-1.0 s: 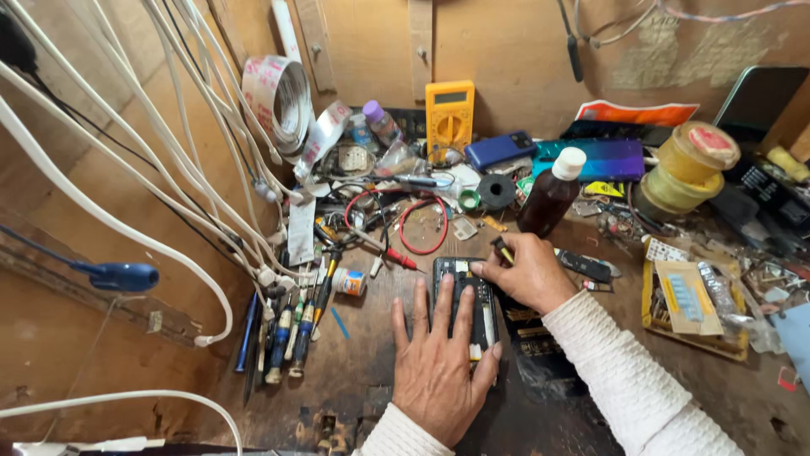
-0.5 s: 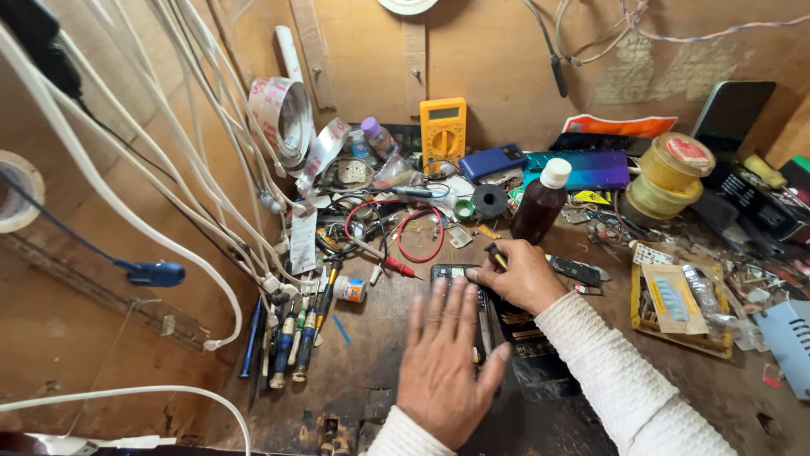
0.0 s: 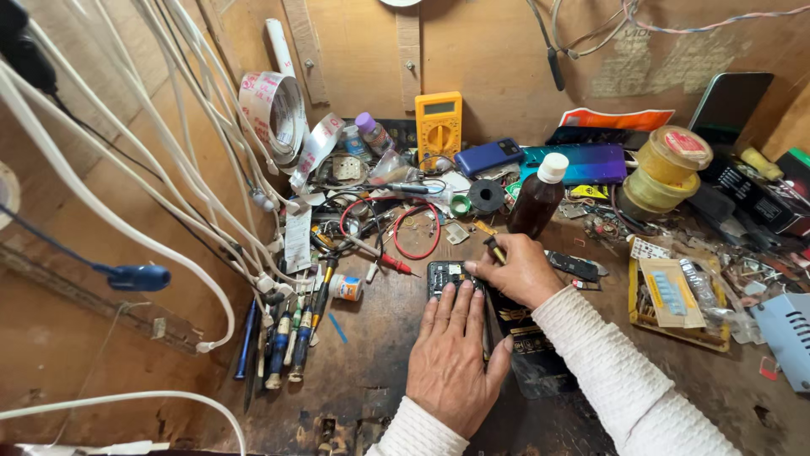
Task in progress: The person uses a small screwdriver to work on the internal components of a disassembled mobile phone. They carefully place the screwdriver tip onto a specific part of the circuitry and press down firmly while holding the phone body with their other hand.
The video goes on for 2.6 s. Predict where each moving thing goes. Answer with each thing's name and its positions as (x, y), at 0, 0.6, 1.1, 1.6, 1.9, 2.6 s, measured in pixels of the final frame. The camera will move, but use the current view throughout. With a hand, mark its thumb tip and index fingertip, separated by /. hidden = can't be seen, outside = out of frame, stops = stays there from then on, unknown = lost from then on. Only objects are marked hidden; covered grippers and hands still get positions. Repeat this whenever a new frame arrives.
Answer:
left hand: (507, 343)/(471, 292) (505, 339)/(471, 291) (502, 338)/(472, 291) (500, 336)/(471, 291) (497, 332)/(470, 292) (493, 332)/(471, 292)
right hand: (470, 266)/(491, 267) (470, 267)/(493, 269) (481, 261)/(485, 258) (472, 276)/(479, 265) (475, 275)/(482, 265) (473, 255)/(478, 252)

